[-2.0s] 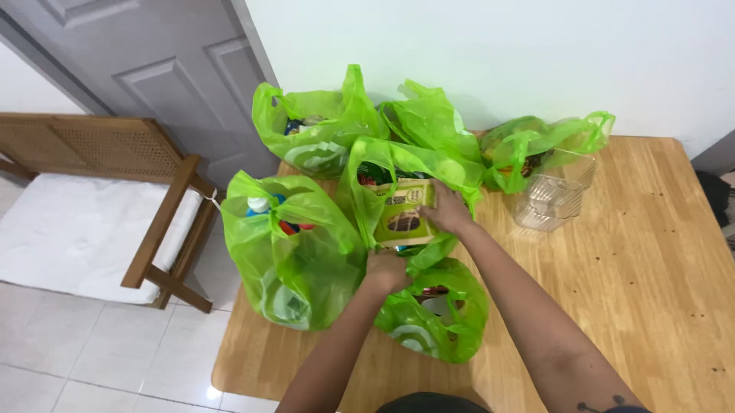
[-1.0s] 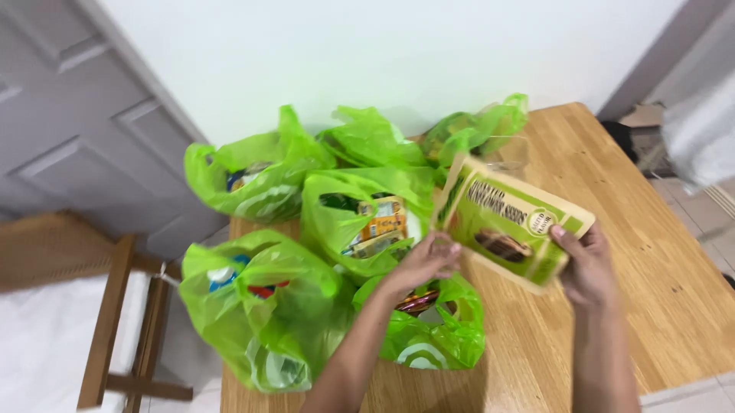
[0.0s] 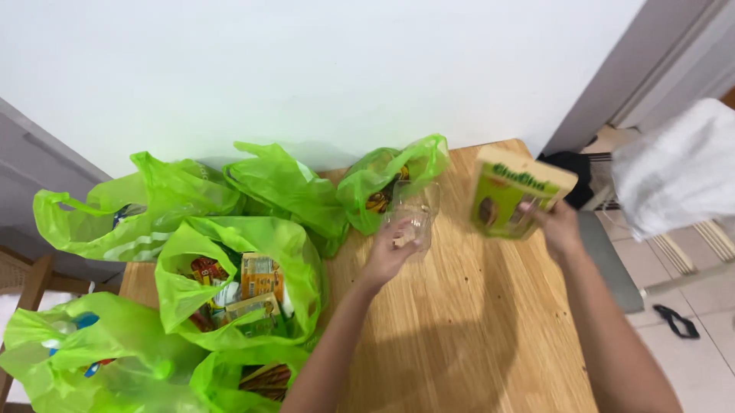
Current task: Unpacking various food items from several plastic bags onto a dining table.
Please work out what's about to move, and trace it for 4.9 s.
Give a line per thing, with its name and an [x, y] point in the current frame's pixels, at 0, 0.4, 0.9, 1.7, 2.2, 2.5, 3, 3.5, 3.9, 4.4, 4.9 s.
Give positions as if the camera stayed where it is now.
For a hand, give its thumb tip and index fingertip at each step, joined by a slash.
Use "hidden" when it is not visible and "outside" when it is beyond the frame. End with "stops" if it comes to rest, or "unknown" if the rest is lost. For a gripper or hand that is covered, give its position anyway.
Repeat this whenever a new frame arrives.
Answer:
ChaCha sunflower seed pouch: [517, 195] [479, 131] [438, 124] [425, 130] stops
orange seasoning packet: [262, 276] [262, 276] [262, 276] [262, 276] [262, 276] [253, 276] [256, 268] [197, 290] [169, 251] [152, 266] [199, 273]
green seasoning packet: [254, 313] [254, 313] [254, 313] [254, 313] [254, 313] [261, 314] [179, 276] [200, 281] [160, 257] [136, 271] [124, 277]
green plastic bag of bananas: [388, 186] [400, 182] [361, 190] [356, 181] stops
green plastic bag of packaged groceries: [239, 283] [239, 283] [239, 283] [239, 283] [222, 289] [185, 303] [185, 303] [185, 303] [185, 303] [247, 282] [247, 281]
left hand: [421, 241]/[415, 219] [381, 195]/[361, 163] [294, 198]/[298, 196] [284, 250]/[286, 243] [253, 358]/[251, 353] [251, 314]/[248, 283] [172, 262]/[185, 243] [194, 256]/[219, 235] [189, 275]/[181, 243] [155, 283]/[137, 266] [202, 284]/[182, 275]
right hand: [522, 207]/[524, 198] [487, 139]/[489, 138] [446, 133]/[455, 122] [361, 203]/[354, 205] [261, 272]/[262, 240] [272, 277]/[266, 257] [266, 254]/[257, 216] [192, 248]/[188, 251] [196, 217]/[189, 224] [258, 297]/[251, 275] [260, 301]/[268, 286]

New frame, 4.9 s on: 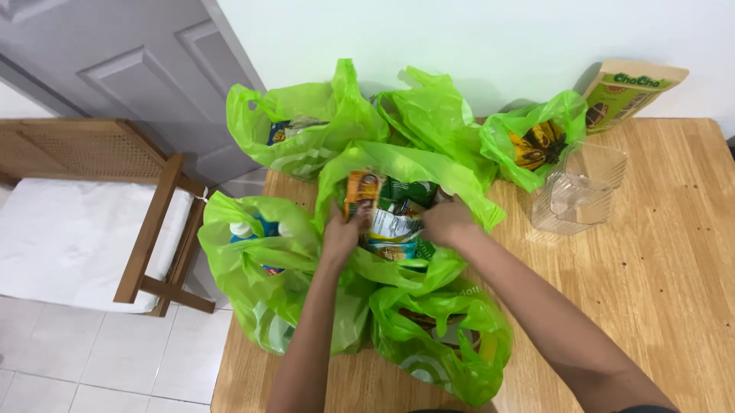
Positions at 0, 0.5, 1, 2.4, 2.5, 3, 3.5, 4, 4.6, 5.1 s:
orange seasoning packet: [362, 197] [328, 188] [405, 187] hidden hidden hidden hidden hidden hidden hidden
green seasoning packet: [312, 186] [297, 190] [367, 186] hidden hidden hidden hidden hidden hidden hidden
pink Fun Chow packet: hidden hidden [494, 222] [620, 267] [624, 256] [689, 138] [588, 132] [591, 126] [588, 119] [588, 119]
green plastic bag of packaged groceries: [408, 216] [380, 200] stops
left hand: [366, 209]/[340, 196] [323, 202]/[317, 192] [402, 204]/[385, 187] [637, 290]/[617, 256] [634, 272]/[616, 246] [691, 152]/[671, 128] [571, 131]/[561, 111] [578, 124]/[570, 104] [543, 204]/[542, 192] [406, 239]/[404, 223]
right hand: [421, 238]/[425, 226] [356, 218]/[355, 208] [499, 214]/[502, 188] [625, 280]/[642, 255] [635, 275]/[652, 251] [684, 157]/[693, 141] [594, 143]/[598, 128] [582, 141]/[593, 124] [633, 161]/[637, 152] [507, 190]/[495, 189]

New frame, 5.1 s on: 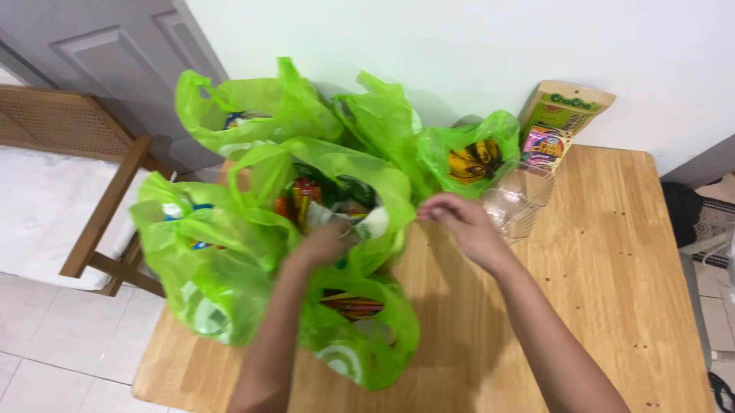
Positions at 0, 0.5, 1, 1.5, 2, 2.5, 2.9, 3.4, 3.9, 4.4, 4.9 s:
bag of white sugar: [372, 224] [372, 224] [380, 229] [359, 180] [457, 320] [603, 355] [652, 285] [631, 265] [627, 149] [598, 135] [598, 135]
green plastic bag of packaged groceries: [324, 206] [357, 207] [360, 208] [344, 210] stops
left hand: [348, 247]/[350, 232] [391, 277]/[387, 256] [380, 208]/[382, 210] [330, 139]/[337, 151] [471, 285]/[476, 271] [617, 309]/[621, 317] [637, 258]/[637, 259] [625, 244]/[627, 244] [605, 152]/[604, 144] [499, 197]/[499, 180] [341, 183]/[343, 176]
right hand: [435, 211]/[424, 209] [392, 202]/[397, 186] [423, 234]/[410, 217] [353, 236]/[387, 192] [474, 318]/[478, 292] [644, 327]/[623, 307] [681, 269]/[649, 268] [600, 277]/[613, 254] [616, 159]/[627, 148] [599, 166]/[630, 142] [589, 203]/[590, 198]

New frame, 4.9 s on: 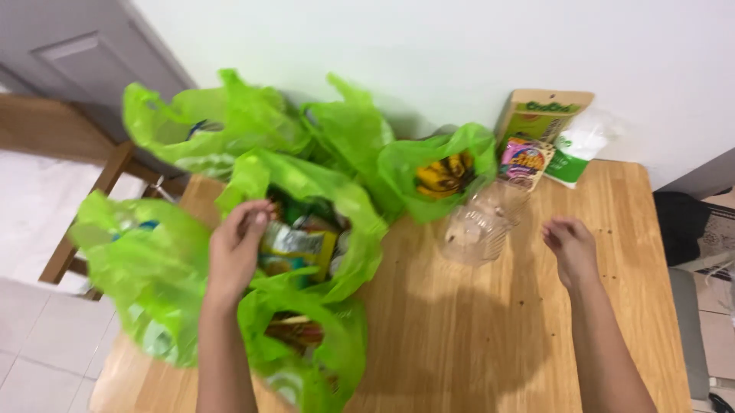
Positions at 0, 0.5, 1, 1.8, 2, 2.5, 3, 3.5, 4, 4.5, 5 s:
bag of white sugar: [577, 153] [577, 153] [577, 153] [577, 153] [577, 153] [577, 153] [577, 153] [577, 153] [571, 162] [572, 162] [569, 168]
green milk carton twin pack: [304, 211] [304, 211] [294, 184] [270, 172] [211, 143] [305, 183] [531, 349] [693, 302] [659, 196] [641, 174] [641, 166]
left hand: [261, 215]/[267, 206] [297, 219]/[301, 208] [273, 161]/[278, 148] [245, 141]/[274, 157] [254, 152]/[272, 150] [275, 206]/[319, 188] [493, 276]/[542, 319] [572, 207]/[569, 205] [590, 124]/[614, 106] [586, 133]/[621, 111] [578, 148]/[584, 148]
right hand: [556, 225]/[557, 220] [303, 228]/[302, 225] [297, 202]/[301, 151] [232, 185]/[251, 150] [207, 146]/[239, 104] [225, 192]/[292, 143] outside/[477, 313] [681, 312]/[716, 268] [649, 178]/[687, 184] [631, 156]/[671, 150] [630, 153]/[660, 135]

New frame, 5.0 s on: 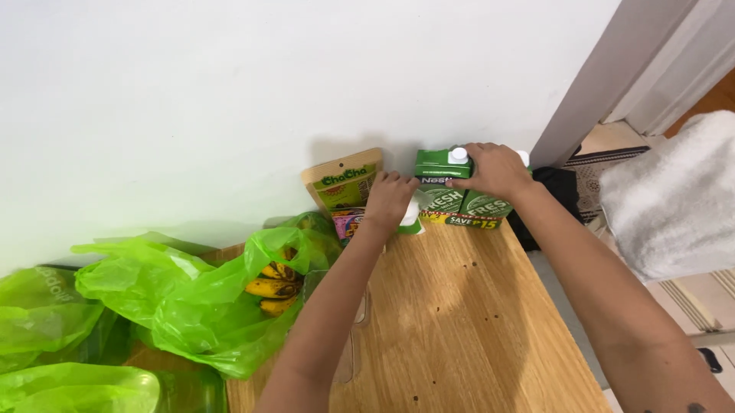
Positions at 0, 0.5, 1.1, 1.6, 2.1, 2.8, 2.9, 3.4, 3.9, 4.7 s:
pink Fun Chow packet: [350, 225] [350, 225] [350, 225] [373, 254] [353, 237] stops
bag of white sugar: [409, 213] [407, 216] [405, 224] [407, 236] [391, 231] stops
green milk carton twin pack: [469, 188] [441, 181] [427, 184] stops
large red can: hidden hidden hidden hidden hidden [191, 359] [191, 359] [172, 365] outside [433, 324]
green plastic bag of packaged groceries: [86, 392] [86, 392] [86, 392] [86, 392] [86, 392] [166, 385] [155, 391] [113, 410] outside outside
left hand: [406, 191]/[413, 187] [409, 196]/[422, 186] [385, 218]/[380, 208] [357, 241]/[356, 229] [149, 404]/[134, 401] outside outside outside outside [259, 383]/[278, 352]
right hand: [447, 184]/[468, 153] [423, 195]/[422, 151] [401, 239]/[416, 211] [423, 247]/[444, 225] [244, 370]/[243, 365] [218, 360]/[231, 344] [217, 357]/[233, 343] [163, 403]/[144, 349] outside [425, 347]/[425, 285]

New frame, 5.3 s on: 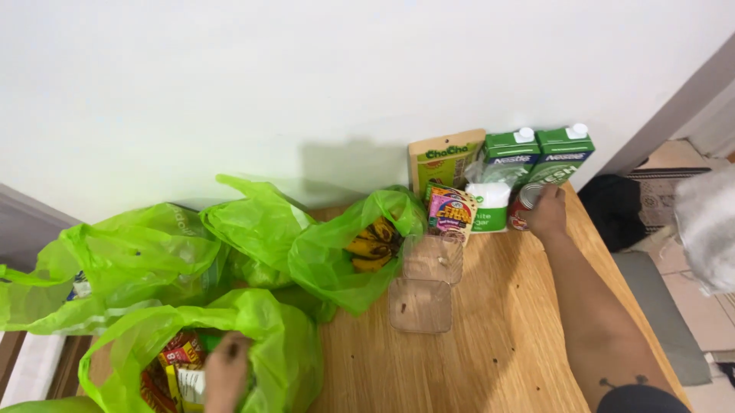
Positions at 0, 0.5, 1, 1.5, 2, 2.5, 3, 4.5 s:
small red-orange San Marino can: hidden hidden hidden [263, 383] outside [394, 401] [555, 311] [514, 259]
small dark red corned beef can: hidden hidden [289, 349] [284, 362] [226, 402] outside [600, 318] [543, 264]
green plastic bag of packaged groceries: [207, 358] [221, 361] [233, 376] stops
left hand: [246, 340]/[247, 335] [329, 321]/[336, 303] [308, 389]/[291, 345] [295, 388]/[280, 349] [98, 387]/[171, 375] [374, 350]/[410, 340] [550, 287]/[537, 267] [293, 298]/[293, 283]
right hand: [517, 215]/[545, 185] [301, 319]/[298, 317] [300, 353]/[285, 328] [301, 370]/[281, 331] [248, 376]/[245, 339] [471, 400]/[452, 369] [603, 296]/[583, 273] [460, 280]/[455, 256]

